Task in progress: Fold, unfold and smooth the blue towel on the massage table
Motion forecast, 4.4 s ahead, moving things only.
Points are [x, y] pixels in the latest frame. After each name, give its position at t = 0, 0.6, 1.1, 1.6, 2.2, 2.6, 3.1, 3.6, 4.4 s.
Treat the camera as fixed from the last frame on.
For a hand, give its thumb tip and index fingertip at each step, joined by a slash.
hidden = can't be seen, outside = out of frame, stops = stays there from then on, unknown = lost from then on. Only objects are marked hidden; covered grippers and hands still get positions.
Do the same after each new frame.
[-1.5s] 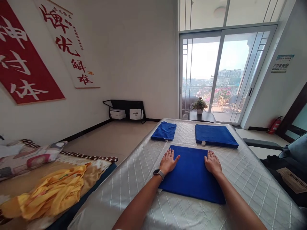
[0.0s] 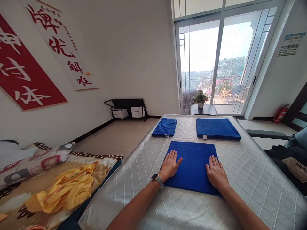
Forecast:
left hand: [182, 161]/[177, 152] [175, 162]/[169, 153] [194, 170]/[189, 159] [202, 179]/[197, 163] [173, 175]/[165, 162] [173, 176]/[165, 162] [172, 175]/[164, 163] [213, 175]/[209, 161] [180, 154]/[174, 148]

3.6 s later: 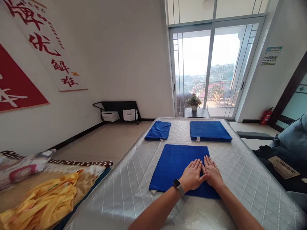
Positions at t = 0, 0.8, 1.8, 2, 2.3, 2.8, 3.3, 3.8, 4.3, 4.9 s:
left hand: [206, 177]/[202, 163] [173, 157]/[168, 151] [172, 158]/[167, 152] [169, 156]/[163, 151] [182, 161]/[181, 153] [202, 155]/[201, 148] [179, 150]/[175, 144] [177, 149]/[172, 144] [177, 149]/[172, 144] [206, 156]/[204, 149]
right hand: [202, 167]/[204, 158] [202, 165]/[205, 158] [200, 152]/[202, 147] [200, 153]/[203, 147] [200, 153]/[202, 147] [201, 154]/[202, 147] [200, 152]/[203, 147] [200, 152]/[203, 147] [200, 152]/[203, 147] [202, 155]/[202, 147]

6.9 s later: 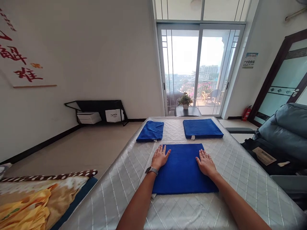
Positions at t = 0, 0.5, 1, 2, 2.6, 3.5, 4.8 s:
left hand: [170, 151]/[165, 146] [172, 150]/[168, 146] [199, 160]/[195, 153] [171, 158]/[165, 152] [171, 159]/[164, 152] [203, 177]/[199, 163] [165, 169]/[158, 160]
right hand: [197, 158]/[200, 151] [196, 158]/[200, 151] [198, 160]/[199, 152] [197, 159]/[200, 151] [198, 169]/[202, 160] [200, 170]/[202, 160] [201, 182]/[204, 170]

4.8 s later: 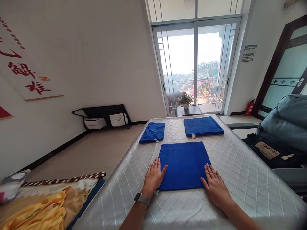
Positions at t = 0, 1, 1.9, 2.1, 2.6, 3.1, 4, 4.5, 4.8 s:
left hand: [167, 167]/[160, 158] [180, 178]/[176, 166] [167, 181]/[162, 168] [167, 181]/[161, 168] [198, 177]/[194, 163] [190, 161]/[185, 152] [169, 157]/[163, 151] stops
right hand: [202, 178]/[205, 166] [204, 181]/[204, 169] [204, 168]/[203, 158] [199, 160]/[201, 152] [200, 161]/[201, 153] [199, 161]/[201, 153] [200, 157]/[202, 150] [197, 147]/[199, 142] [197, 147]/[199, 142]

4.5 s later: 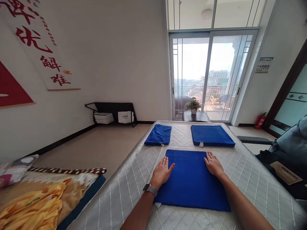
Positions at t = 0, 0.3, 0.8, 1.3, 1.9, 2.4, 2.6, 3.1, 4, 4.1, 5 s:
left hand: [174, 165]/[168, 158] [174, 164]/[168, 157] [214, 173]/[212, 161] [208, 160]/[203, 154] [175, 157]/[170, 151] [174, 157]/[170, 151] [174, 156]/[170, 151] [187, 150]/[184, 151] [178, 153]/[173, 149] [176, 153]/[171, 149] [177, 153]/[171, 149]

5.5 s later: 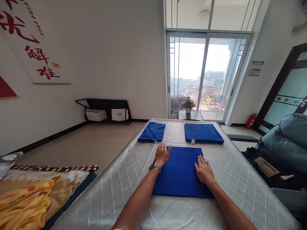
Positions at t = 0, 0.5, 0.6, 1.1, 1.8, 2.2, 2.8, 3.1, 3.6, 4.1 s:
left hand: [171, 146]/[167, 144] [200, 163]/[197, 156] [195, 163]/[191, 156] [166, 159]/[160, 153] [166, 159]/[161, 153] [168, 159]/[162, 152] [204, 176]/[200, 165] [178, 173]/[174, 163] [162, 175]/[158, 164] [161, 174]/[157, 164]
right hand: [195, 164]/[199, 156] [198, 166]/[198, 157] [197, 165]/[199, 157] [196, 164]/[199, 157] [197, 168]/[200, 160] [197, 174]/[200, 165] [200, 177]/[199, 166] [197, 174]/[200, 165] [197, 175]/[200, 165] [198, 189]/[201, 177]

